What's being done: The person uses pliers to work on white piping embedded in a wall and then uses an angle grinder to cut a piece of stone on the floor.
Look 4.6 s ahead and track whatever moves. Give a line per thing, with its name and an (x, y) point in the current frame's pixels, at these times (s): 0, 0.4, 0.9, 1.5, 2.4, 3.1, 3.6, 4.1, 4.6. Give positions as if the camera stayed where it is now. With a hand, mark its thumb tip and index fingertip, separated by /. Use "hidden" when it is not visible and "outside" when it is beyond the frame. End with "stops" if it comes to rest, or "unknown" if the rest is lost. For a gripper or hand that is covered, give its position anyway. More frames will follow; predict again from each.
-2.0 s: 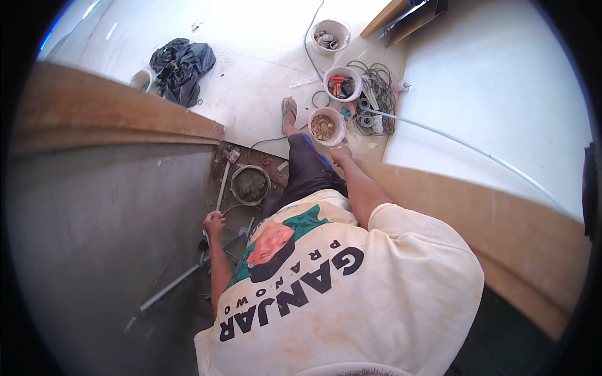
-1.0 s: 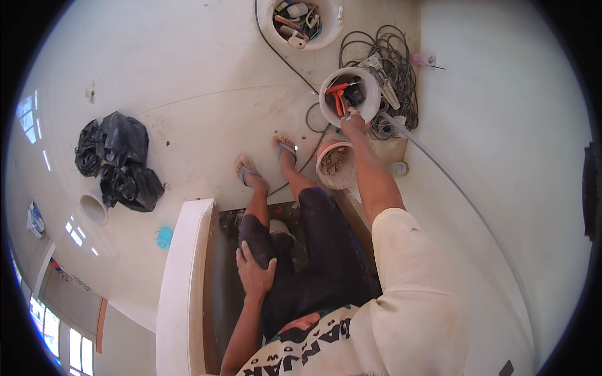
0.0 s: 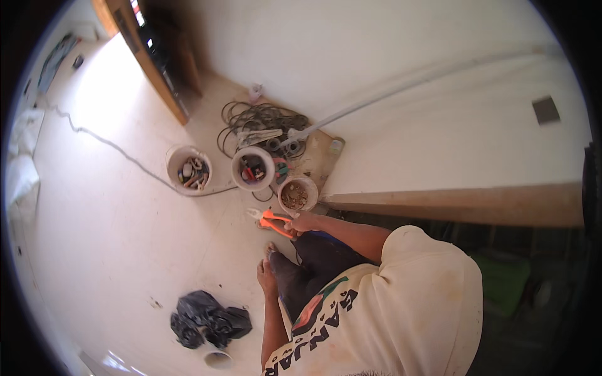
orange-handled pliers: (269, 219) (305, 254) (380, 261) (432, 221) (454, 163) (464, 138) (458, 132) (444, 128) (441, 126)
left hand: (266, 259)/(263, 259) (304, 249)/(310, 246) (391, 266)/(385, 265) (439, 225)/(433, 223) (464, 164)/(459, 164) (471, 137)/(468, 138) (464, 132)/(461, 133) (447, 130)/(444, 131) (444, 127)/(442, 128)
right hand: (286, 227)/(288, 223) (323, 281)/(315, 270) (375, 283)/(373, 273) (432, 237)/(430, 230) (450, 174)/(447, 171) (467, 141)/(461, 143) (458, 136)/(455, 136) (446, 131)/(446, 132) (439, 130)/(438, 130)

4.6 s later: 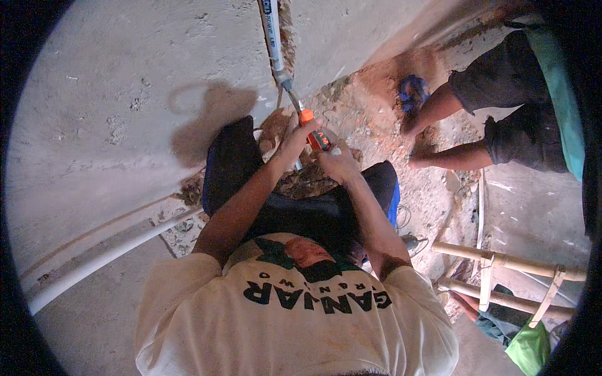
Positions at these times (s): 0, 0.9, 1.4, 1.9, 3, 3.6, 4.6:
orange-handled pliers: (308, 120) (309, 115) (311, 115) (308, 116) (308, 115) (314, 124) (310, 108)
left hand: (319, 119)/(315, 115) (320, 116)/(319, 118) (320, 114)/(319, 114) (315, 108)/(322, 114) (317, 99)/(320, 104) (321, 110)/(330, 113) (327, 104)/(327, 106)
right hand: (315, 152)/(316, 138) (317, 138)/(314, 128) (314, 134)/(315, 121) (320, 130)/(307, 129) (325, 144)/(332, 121) (333, 137)/(338, 117) (325, 132)/(337, 106)

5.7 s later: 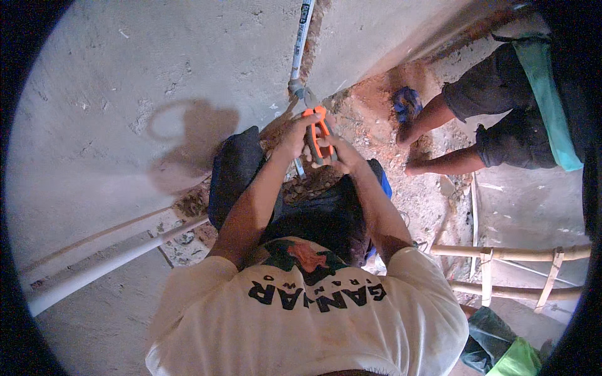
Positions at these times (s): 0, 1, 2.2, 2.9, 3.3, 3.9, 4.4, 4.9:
orange-handled pliers: (315, 118) (317, 122) (319, 122) (319, 120) (317, 114) (326, 129) (326, 121) (324, 117)
left hand: (318, 114)/(326, 117) (326, 120)/(326, 120) (324, 118)/(327, 121) (328, 117)/(332, 117) (331, 112)/(333, 116) (334, 136)/(335, 135) (331, 126)/(333, 126) (329, 107)/(331, 109)
right hand: (319, 141)/(309, 138) (334, 145)/(325, 129) (334, 161)/(323, 140) (320, 163)/(346, 126) (315, 165)/(318, 135) (341, 134)/(341, 132) (344, 125)/(349, 123) (335, 149)/(350, 115)

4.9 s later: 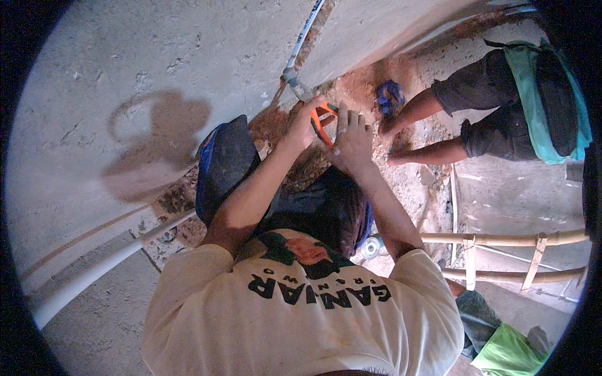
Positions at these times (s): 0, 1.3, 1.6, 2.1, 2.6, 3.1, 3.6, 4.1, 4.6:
orange-handled pliers: (316, 107) (299, 105) (312, 120) (315, 112) (316, 111) (315, 107) (313, 108) (313, 112) (309, 113)
left hand: (322, 97)/(323, 99) (304, 93)/(307, 105) (314, 111)/(318, 116) (325, 109)/(326, 113) (326, 109)/(325, 114) (324, 105)/(325, 110) (326, 108)/(331, 107) (325, 110)/(321, 113) (317, 102)/(324, 107)
right hand: (326, 139)/(343, 106) (312, 124)/(292, 118) (311, 145)/(311, 145) (325, 138)/(327, 120) (326, 139)/(331, 115) (321, 134)/(333, 109) (316, 133)/(318, 119) (320, 140)/(315, 136) (318, 128)/(309, 130)

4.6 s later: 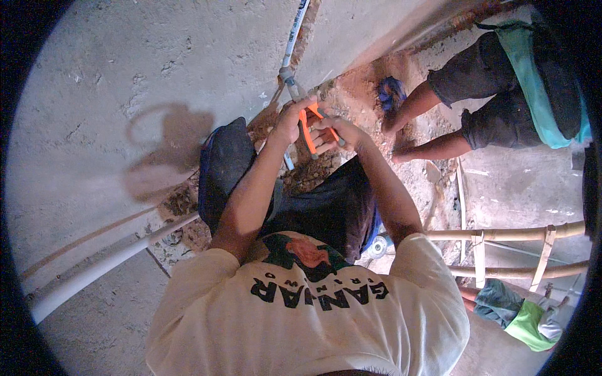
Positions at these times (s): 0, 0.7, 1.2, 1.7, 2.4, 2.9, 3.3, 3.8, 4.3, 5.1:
right hand: (317, 125)/(308, 127) (328, 130)/(336, 107) (322, 142)/(332, 110) (318, 146)/(311, 124) (320, 133)/(309, 133) (311, 136)/(303, 139) (329, 132)/(331, 128) (331, 123)/(327, 115) (335, 125)/(337, 100) (316, 148)/(316, 118)

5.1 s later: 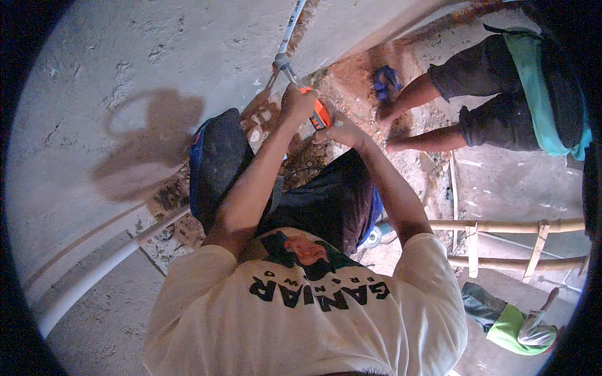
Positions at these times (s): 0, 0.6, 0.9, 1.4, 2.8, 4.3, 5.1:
right hand: (314, 138)/(314, 106) (309, 135)/(314, 100) (315, 131)/(306, 124) (310, 129)/(305, 119) (319, 125)/(315, 117) unknown

